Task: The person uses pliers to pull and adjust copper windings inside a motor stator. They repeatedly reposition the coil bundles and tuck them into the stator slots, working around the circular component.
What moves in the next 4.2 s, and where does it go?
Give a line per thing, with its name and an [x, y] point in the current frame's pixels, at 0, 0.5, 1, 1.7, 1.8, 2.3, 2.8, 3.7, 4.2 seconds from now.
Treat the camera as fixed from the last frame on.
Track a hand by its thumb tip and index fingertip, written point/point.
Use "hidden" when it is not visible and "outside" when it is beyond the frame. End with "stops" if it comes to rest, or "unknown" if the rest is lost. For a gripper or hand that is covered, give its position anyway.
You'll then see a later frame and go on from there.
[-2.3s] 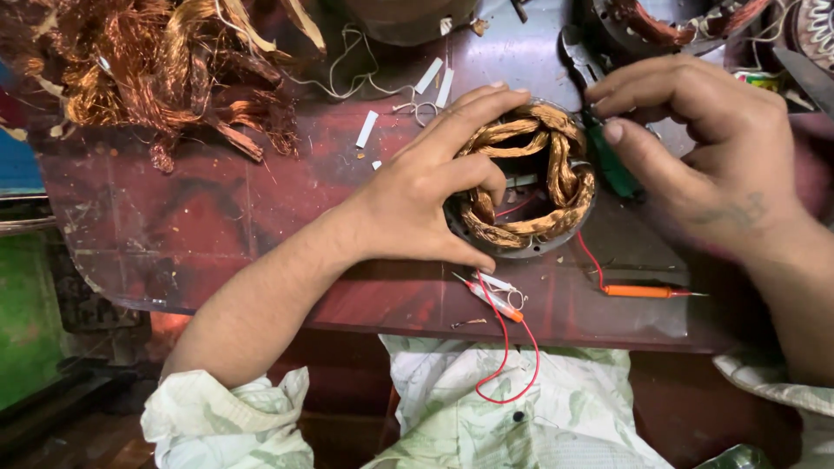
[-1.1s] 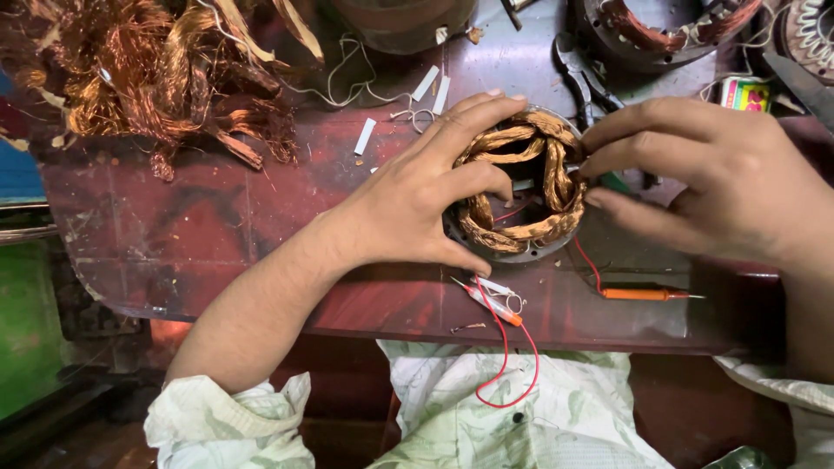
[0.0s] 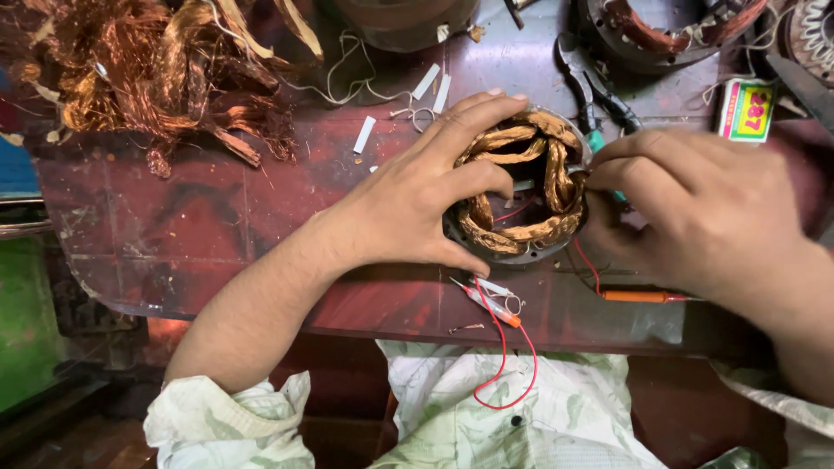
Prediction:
left hand: [479, 272]/[496, 193] [479, 270]/[479, 197] [479, 276]/[500, 191] [477, 277]/[502, 190] stops
right hand: [597, 193]/[611, 179] [641, 137]/[654, 125] [614, 187]/[617, 166] [631, 201]/[617, 180] [617, 203]/[618, 172] [614, 196]/[609, 172] [610, 203]/[611, 177] [611, 196]/[615, 172] [610, 198]/[612, 178]

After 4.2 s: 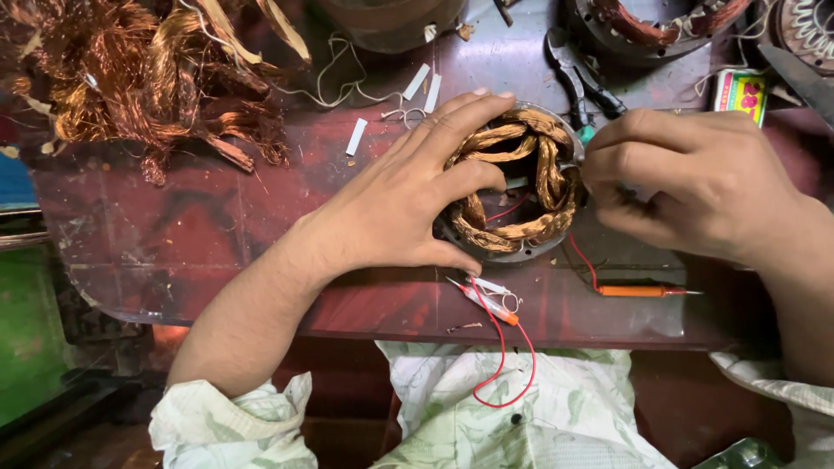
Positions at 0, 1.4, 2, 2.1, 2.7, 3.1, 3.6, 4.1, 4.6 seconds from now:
left hand: [468, 274]/[494, 184] [465, 270]/[473, 190] [466, 266]/[472, 191] [465, 267]/[471, 191] [467, 268]/[478, 189] [468, 267]/[478, 187] [469, 268]/[481, 189] [468, 269]/[483, 186] [468, 266]/[474, 187]
right hand: [601, 194]/[602, 174] [611, 156]/[624, 138] [580, 148]/[583, 125] [593, 156]/[595, 133] [588, 188]/[599, 172] [608, 176]/[624, 161] [598, 185]/[592, 156] [592, 197]/[604, 175] [635, 182]/[634, 149]

